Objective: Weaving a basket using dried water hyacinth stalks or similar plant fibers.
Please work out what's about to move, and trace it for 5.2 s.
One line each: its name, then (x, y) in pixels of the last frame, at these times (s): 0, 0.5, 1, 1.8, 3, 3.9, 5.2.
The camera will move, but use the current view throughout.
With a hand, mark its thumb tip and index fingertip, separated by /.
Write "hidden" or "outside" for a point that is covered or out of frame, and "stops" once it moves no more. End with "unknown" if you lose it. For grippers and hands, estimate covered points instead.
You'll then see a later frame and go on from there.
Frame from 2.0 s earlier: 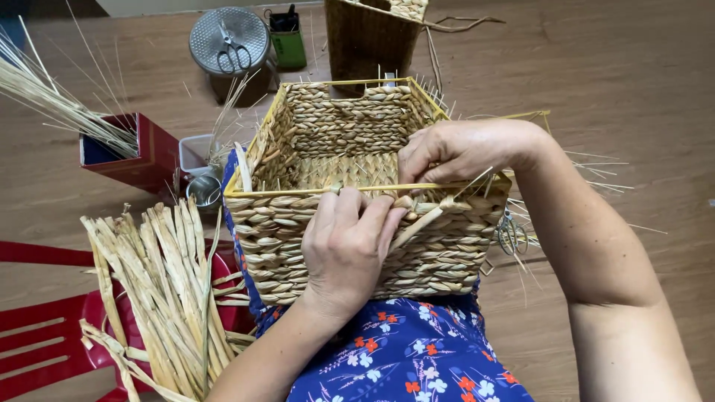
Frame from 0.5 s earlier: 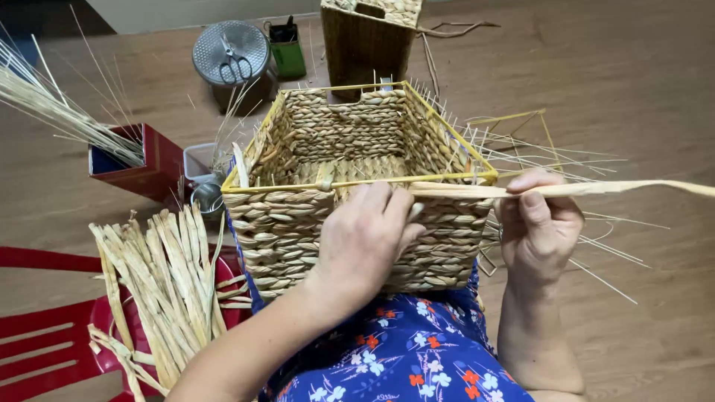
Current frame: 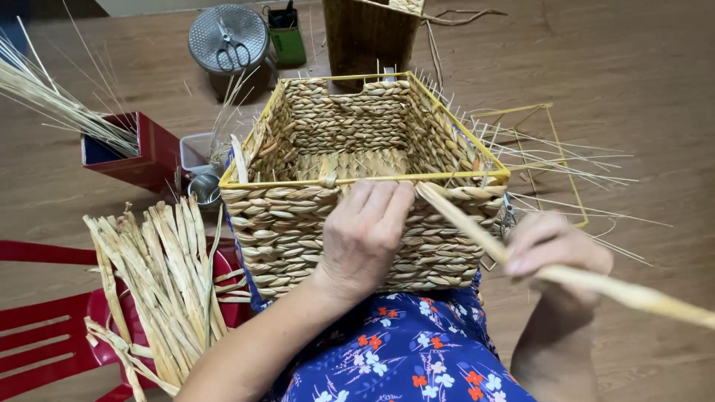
dried water hyacinth stalk: (547, 271) (496, 302) (482, 307) (566, 266) (523, 297) (499, 300) (471, 253)
left hand: (400, 204)/(406, 188) (401, 204)/(410, 195) (415, 216)/(438, 189) (441, 198)/(442, 176) (408, 189)/(418, 180) (405, 203)/(417, 188) (400, 203)/(406, 189)
right hand: (535, 279)/(516, 265) (455, 162)/(425, 146) (450, 175)/(446, 173) (484, 201)/(451, 175) (450, 223)/(453, 211) (482, 199)/(481, 192) (484, 238)/(478, 228)

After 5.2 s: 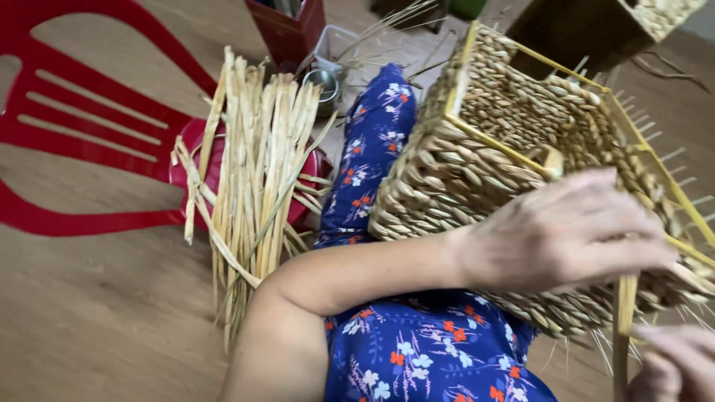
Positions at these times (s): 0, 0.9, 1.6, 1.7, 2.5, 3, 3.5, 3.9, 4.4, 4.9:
woven basket with yellow wire frame: (536, 184) (539, 185) (539, 185) (539, 185) (539, 185) (539, 185) (539, 185) (542, 193) (552, 197) (547, 197)
dried water hyacinth stalk: (623, 329) (581, 297) (606, 314) stops
long dried water hyacinth stalk: hidden (243, 166) (207, 57) (355, 161) (707, 354) outside (626, 334) outside outside outside
left hand: (639, 252)/(660, 244) (259, 150)/(256, 152) (195, 58)/(211, 45) (349, 140)/(363, 125) (535, 298)/(542, 282) (606, 327)/(617, 314) (633, 328)/(664, 313) (623, 282)/(659, 269) (622, 269)/(659, 253) (634, 237)/(700, 219)
right hand: (616, 315)/(621, 303) (598, 305)/(594, 291) (647, 330)/(646, 316) (613, 315)/(643, 284) outside (613, 356)/(656, 319) (593, 347)/(594, 331) outside outside (695, 285)/outside

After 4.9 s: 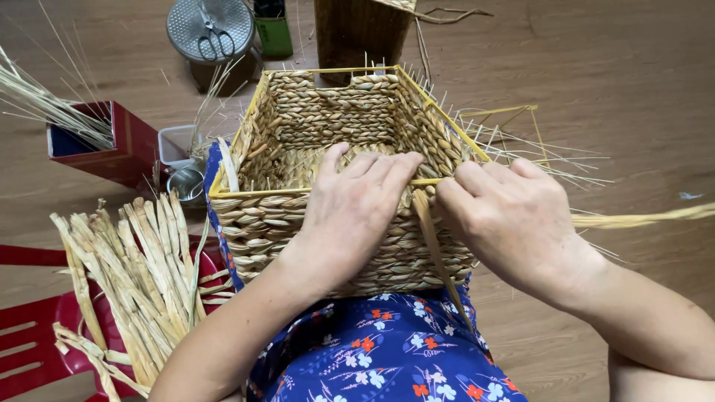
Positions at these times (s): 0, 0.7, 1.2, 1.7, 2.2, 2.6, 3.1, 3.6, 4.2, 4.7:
woven basket with yellow wire frame: (349, 184) (350, 181) (354, 178) (344, 183) (353, 183) (358, 180) (369, 180) (358, 181) (358, 179) (363, 176)
dried water hyacinth stalk: (440, 262) (440, 262) (440, 262) (440, 262) (430, 208) (441, 256) (448, 217) (452, 207) (448, 207) (470, 216)
long dried water hyacinth stalk: (547, 218) (456, 190) (504, 193) (507, 207) (469, 197) (503, 220) (594, 277) (569, 104) (596, 180) (508, 199)
left hand: (391, 190)/(415, 153) (367, 192)/(376, 170) (368, 197)/(381, 178) (319, 217)/(313, 205) (467, 310)/(459, 270) (429, 200)/(430, 190) (415, 224)/(458, 193) (422, 194)/(444, 175) (449, 191)/(448, 179) (450, 192)/(462, 179)
right hand: (447, 200)/(461, 203) (448, 198)/(467, 189) (495, 203)/(510, 180) (433, 196)/(450, 190) (450, 247)/(441, 226) (469, 235)/(475, 215) (496, 247)/(484, 230) (483, 186)/(492, 136) (461, 216)/(467, 198) (503, 202)/(519, 200)

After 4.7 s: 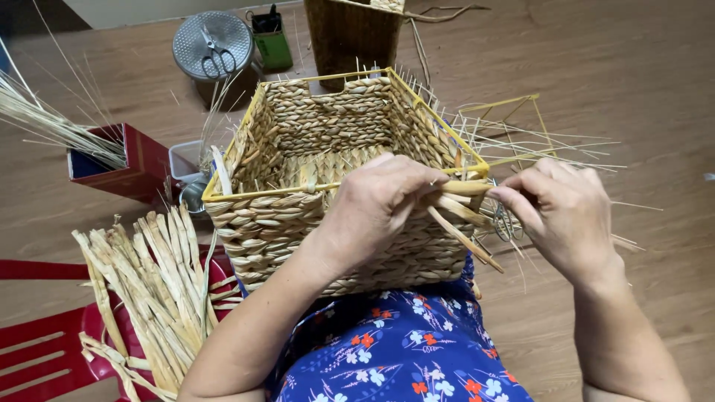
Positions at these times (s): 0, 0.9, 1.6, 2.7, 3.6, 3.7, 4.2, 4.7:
dried water hyacinth stalk: (464, 212) (584, 159) (452, 214) (480, 258) (485, 191) (483, 190) (469, 195) (463, 232)
long dried water hyacinth stalk: (492, 192) (494, 197) (573, 137) (481, 186) (600, 203) (594, 177) (583, 135) (583, 150)
left hand: (430, 191)/(439, 177) (432, 197)/(439, 187) (432, 187)/(435, 169) (432, 182)/(456, 154) (460, 203)/(454, 192) (456, 192)/(451, 188) (456, 183)/(449, 175) (456, 183)/(456, 175)
right hand: (492, 195)/(507, 192) (487, 199)/(488, 182) (466, 200)/(467, 193) (478, 192)/(501, 183) (502, 199)/(503, 192) (505, 195)/(511, 187) (458, 215)/(465, 205) (462, 206)/(465, 198)

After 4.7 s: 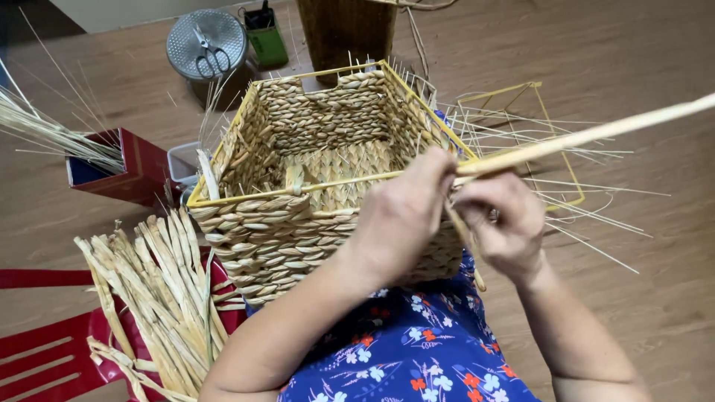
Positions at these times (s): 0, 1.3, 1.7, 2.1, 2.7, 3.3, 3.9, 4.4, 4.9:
dried water hyacinth stalk: (460, 226) (472, 223) (472, 223) (526, 168) (539, 164) (583, 129) (453, 264) (457, 265) (458, 260)
long dried water hyacinth stalk: (581, 137) (486, 172) (481, 177) (461, 225) (571, 199) (571, 93) (450, 84) (465, 81) (541, 88)
right hand: (460, 200)/(462, 191) (499, 172)/(499, 179) (495, 177)/(493, 177) (461, 233)/(484, 193) (485, 207)/(492, 193) (493, 182)/(511, 170) (465, 182)/(476, 171) (461, 177)/(470, 167) (483, 182)/(474, 170)

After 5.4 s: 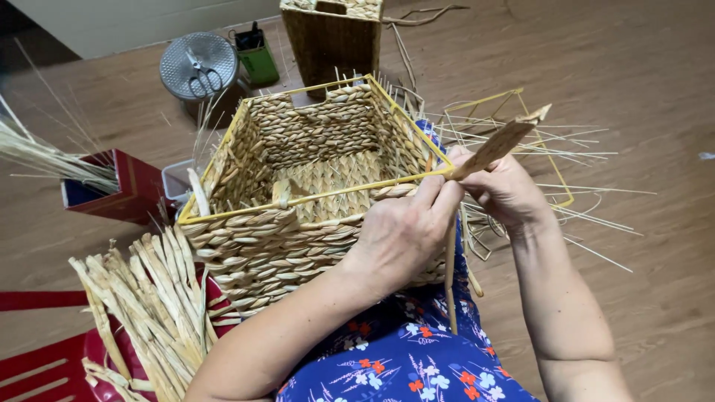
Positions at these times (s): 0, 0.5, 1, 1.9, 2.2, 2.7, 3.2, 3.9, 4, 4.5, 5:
woven basket with yellow wire frame: (322, 195) (321, 201) (317, 196) (323, 190) (325, 190) (335, 192) (329, 190) (328, 190) (328, 189) (355, 158) (345, 147)
dried water hyacinth stalk: (450, 268) (441, 275) (442, 302) (453, 253) stops
long dried water hyacinth stalk: (499, 143) (488, 120) (517, 237) (427, 206) (432, 193) (487, 146) (533, 149) (495, 148) stops
metal scissors: (501, 210) (501, 210) (501, 210) (501, 210) (501, 210) (501, 210) (501, 210) (501, 210) (501, 210) (501, 210) (498, 195)
left hand: (445, 208)/(446, 196) (448, 205)/(451, 189) (439, 215)/(442, 186) (413, 193)/(390, 109) (396, 199)/(388, 118) (356, 133)/(371, 100) (406, 206)/(401, 177) (330, 111)/(359, 106) (331, 116)/(358, 110) (345, 168)/(361, 150) (310, 120)/(328, 114)
right hand: (460, 176)/(450, 168) (459, 182)/(448, 172) (451, 183)/(438, 176) (469, 164)/(462, 149) (479, 154)/(474, 152) (506, 136)/(497, 144) (552, 131)/(537, 139) (503, 170)/(487, 169) (496, 182)/(486, 181) (522, 222)/(522, 218) (494, 231)/(507, 219)

